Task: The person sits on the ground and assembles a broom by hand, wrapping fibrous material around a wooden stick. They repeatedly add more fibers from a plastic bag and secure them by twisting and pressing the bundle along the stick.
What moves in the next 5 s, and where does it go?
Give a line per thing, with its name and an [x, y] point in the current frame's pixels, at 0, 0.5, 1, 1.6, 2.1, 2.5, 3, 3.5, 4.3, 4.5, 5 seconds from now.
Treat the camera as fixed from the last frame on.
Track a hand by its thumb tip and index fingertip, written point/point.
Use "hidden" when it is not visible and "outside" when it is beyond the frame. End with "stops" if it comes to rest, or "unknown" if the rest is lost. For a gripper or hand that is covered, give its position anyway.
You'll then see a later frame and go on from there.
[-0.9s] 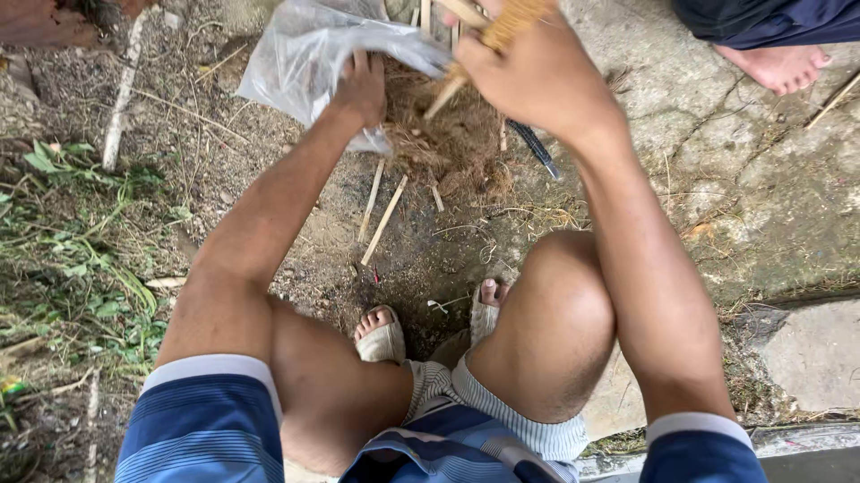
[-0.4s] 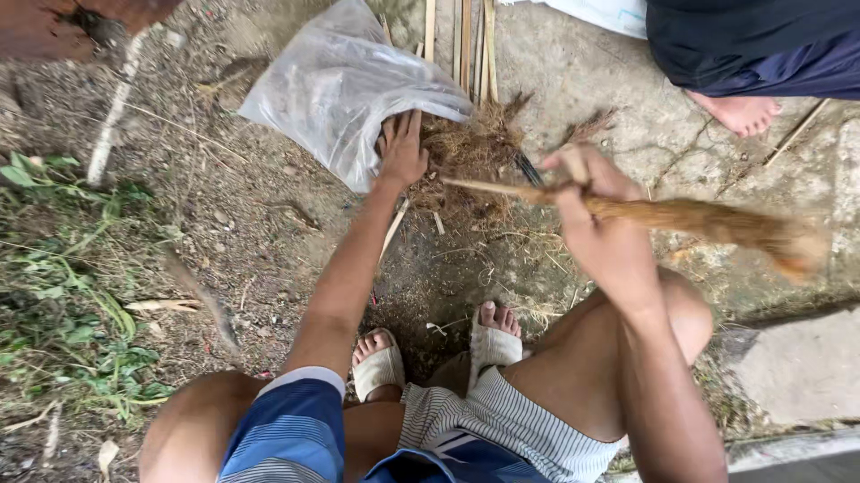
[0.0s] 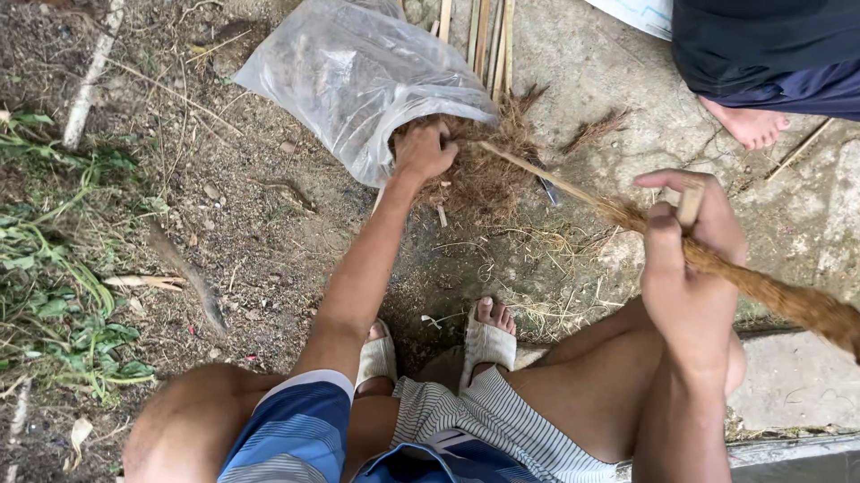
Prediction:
fiber-wrapped wooden stick: [685, 250] [696, 267] [723, 270] [728, 273] [750, 289] [748, 326] [744, 329] [723, 320] [719, 322] [718, 321] [712, 312]
short bamboo piece: [689, 205] [683, 220] [718, 230] [726, 229] [751, 241] [749, 274] [749, 280] [719, 269] [708, 274] [705, 272] [699, 263]
clear plastic bag of fibers: [356, 83] [355, 80] [353, 68] [353, 73] [355, 87] [364, 98] [365, 96] [366, 103] [355, 97] [347, 94] [362, 98]
left hand: [448, 144]/[447, 134] [420, 111]/[410, 103] [429, 73]/[418, 62] [428, 79]/[423, 70] [433, 94]/[432, 85] [430, 135]/[423, 124] [418, 162]/[406, 159] [442, 200]/[442, 206] [440, 132]/[426, 96] [425, 116]/[408, 80] [442, 192]/[453, 170]
right hand: [660, 208]/[643, 192] [661, 218]/[648, 190] [692, 219]/[690, 196] [691, 227]/[693, 191] [718, 246]/[711, 212] [717, 272]/[708, 236] [716, 279]/[706, 242] [692, 267]/[677, 239] [681, 272]/[669, 245] [677, 271]/[664, 241] [673, 265]/[659, 240]

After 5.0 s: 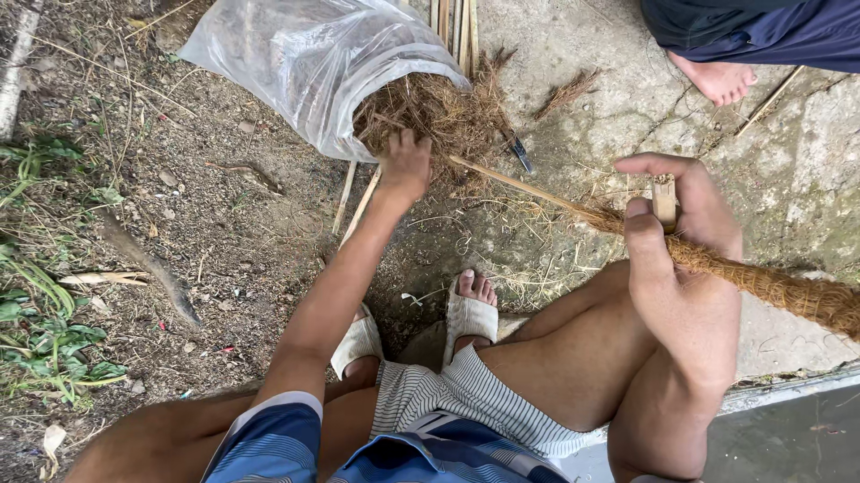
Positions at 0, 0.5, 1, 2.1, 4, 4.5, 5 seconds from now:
fiber-wrapped wooden stick: [679, 251] [689, 264] [693, 262] [689, 262] [653, 293] [641, 298] [638, 293]
short bamboo piece: [664, 201] [677, 213] [674, 206] [673, 211] [635, 257] [619, 253] [619, 252]
tuft of brown coconut fiber: hidden [414, 133] [415, 126] [413, 146] hidden hidden [424, 156]
left hand: [411, 162]/[422, 139] [411, 131]/[414, 118] [405, 117]/[407, 112] [399, 139]/[400, 139] unknown
right hand: [639, 206]/[624, 180] [648, 216]/[633, 188] [649, 211]/[635, 179] [647, 215]/[634, 182] [613, 258]/[603, 261] [601, 253]/[585, 234] [601, 249]/[585, 229]

